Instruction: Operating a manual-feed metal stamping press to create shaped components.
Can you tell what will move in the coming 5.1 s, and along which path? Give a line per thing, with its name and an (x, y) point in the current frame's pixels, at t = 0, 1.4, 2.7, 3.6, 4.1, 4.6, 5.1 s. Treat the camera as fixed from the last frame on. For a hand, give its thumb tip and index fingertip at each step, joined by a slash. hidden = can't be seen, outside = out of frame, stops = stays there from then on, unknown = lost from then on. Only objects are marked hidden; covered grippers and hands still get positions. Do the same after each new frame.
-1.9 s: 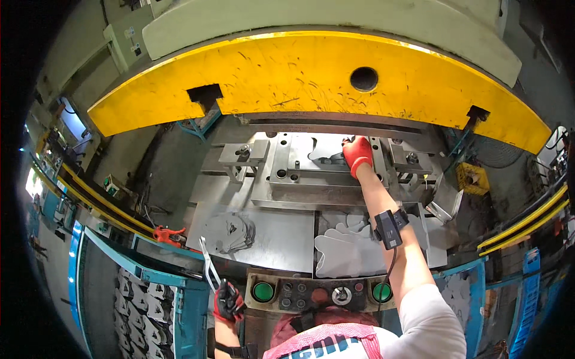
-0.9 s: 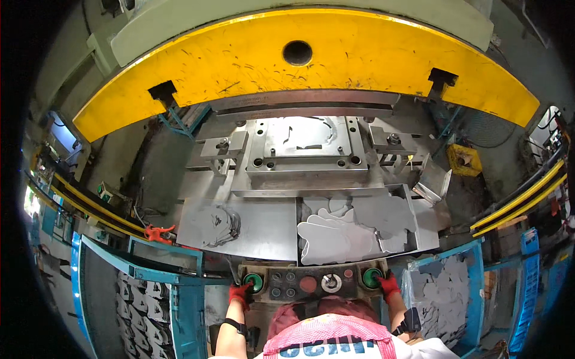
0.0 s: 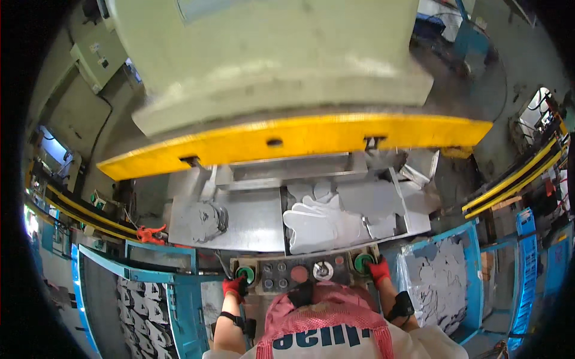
long metal tongs: (223, 266) (262, 157) (194, 242) (205, 270) (206, 292) (227, 243) (273, 136)
shaped sheet metal blank: hidden (302, 241) (317, 138) (287, 122) (274, 130) (290, 124) (283, 121)
left hand: (245, 276)/(234, 274) (272, 182)/(272, 190) (201, 259)/(208, 263) (221, 280)/(232, 286) (222, 300)/(235, 304) (242, 269)/(243, 272) (282, 155)/(284, 169)
right hand: (366, 262)/(376, 255) (309, 242)/(315, 224) (340, 139)/(342, 127) (294, 128)/(304, 117) (264, 126)/(272, 115) (300, 113)/(309, 106) (325, 130)/(334, 115)

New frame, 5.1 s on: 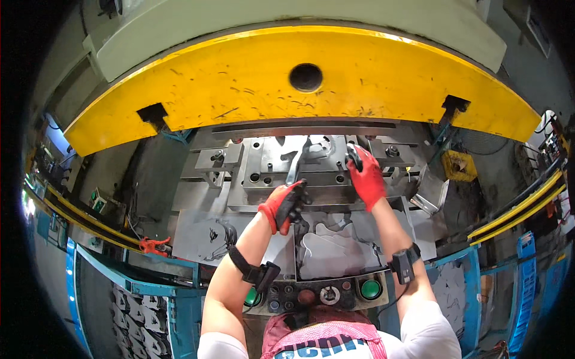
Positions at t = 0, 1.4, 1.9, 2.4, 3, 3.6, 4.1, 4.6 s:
long metal tongs: (296, 163) (210, 293) (214, 309) (220, 292) (231, 282) (227, 284) (228, 283) (222, 288)
left hand: (303, 183)/(304, 198) (225, 298)/(230, 302) (227, 316)/(230, 317) (234, 300)/(235, 305) (249, 295)/(241, 292) (250, 297)/(237, 292) (252, 296)/(241, 293) (242, 297)/(235, 301)
right hand: (348, 161)/(356, 146) (336, 164)/(343, 149) (303, 161)/(300, 148) (303, 161)/(303, 142) (390, 284)/(390, 282) (371, 285)/(378, 279) (372, 288)/(381, 281) (408, 253)/(428, 237)

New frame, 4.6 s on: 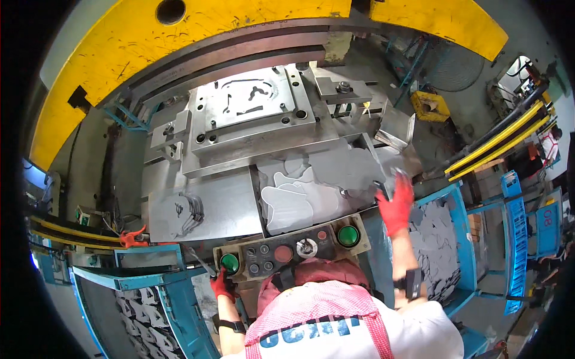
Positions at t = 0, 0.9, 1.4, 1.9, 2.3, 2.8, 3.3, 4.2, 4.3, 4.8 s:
long metal tongs: (203, 263) (236, 116) (210, 135) (180, 238) (170, 241) (185, 281) (212, 256) (208, 258) (208, 259) (202, 266)
shaped sheet metal blank: (244, 96) (249, 95) (217, 103) (178, 219) (182, 215) stops
shaped sheet metal blank: hidden (340, 196) (351, 186) (346, 183) (262, 96) (243, 97) stops
left hand: (224, 268)/(219, 274) (244, 132)/(250, 147) (223, 164)/(229, 176) (190, 257)/(197, 266) (184, 253)/(194, 259) (203, 285)/(215, 291) (230, 264)/(225, 263) (230, 265)/(222, 265) (231, 267)/(222, 267) (219, 268)/(222, 274)
right hand: (379, 193)/(399, 172) (359, 233)/(360, 207) (373, 213)/(376, 205) (379, 204)/(382, 196) (298, 93)/(304, 80) (263, 97)/(274, 81) (393, 216)/(406, 212) (352, 236)/(363, 224) (351, 237)/(363, 225) (394, 197)/(410, 187)

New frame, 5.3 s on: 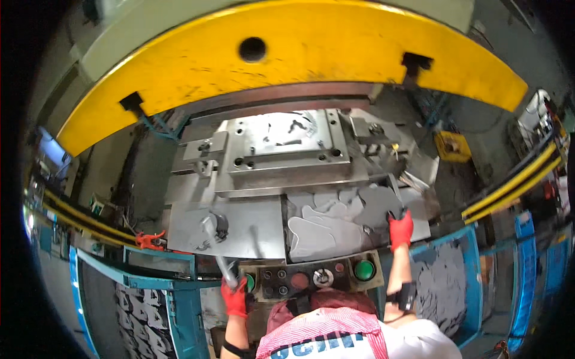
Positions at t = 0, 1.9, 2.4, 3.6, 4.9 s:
long metal tongs: (220, 256) (194, 292) (226, 275) (222, 274) (271, 150)
shaped sheet metal blank: (377, 206) (289, 131) (288, 131) hidden (284, 131)
left hand: (242, 279)/(233, 271) (208, 301)/(219, 309) (242, 284)/(234, 282) (242, 283)/(236, 282) (278, 165)/(279, 177)
right hand: (390, 215)/(405, 208) (295, 122)/(303, 115) (409, 241)/(422, 235) (365, 269)/(375, 261) (403, 221)/(406, 206)

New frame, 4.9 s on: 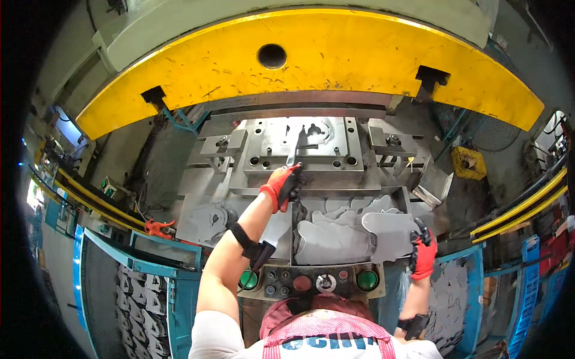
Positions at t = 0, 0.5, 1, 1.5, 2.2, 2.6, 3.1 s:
long metal tongs: (295, 151) (210, 232) (201, 239) (203, 275) (207, 289) stops
shaped sheet metal blank: (309, 134) (214, 204) (219, 221) stops
shaped sheet metal blank: (392, 233) (378, 221) (327, 132) (304, 135) stops
left hand: (300, 166)/(300, 178) (221, 257)/(224, 262) (208, 260)/(215, 263) (217, 284)/(228, 290) (222, 296)/(233, 301) stops
right hand: (414, 236)/(419, 222) (400, 228)/(401, 215) (349, 125)/(353, 118) (318, 134)/(327, 121) (313, 143)/(311, 135) (311, 149)/(305, 141) (309, 133)/(310, 125)

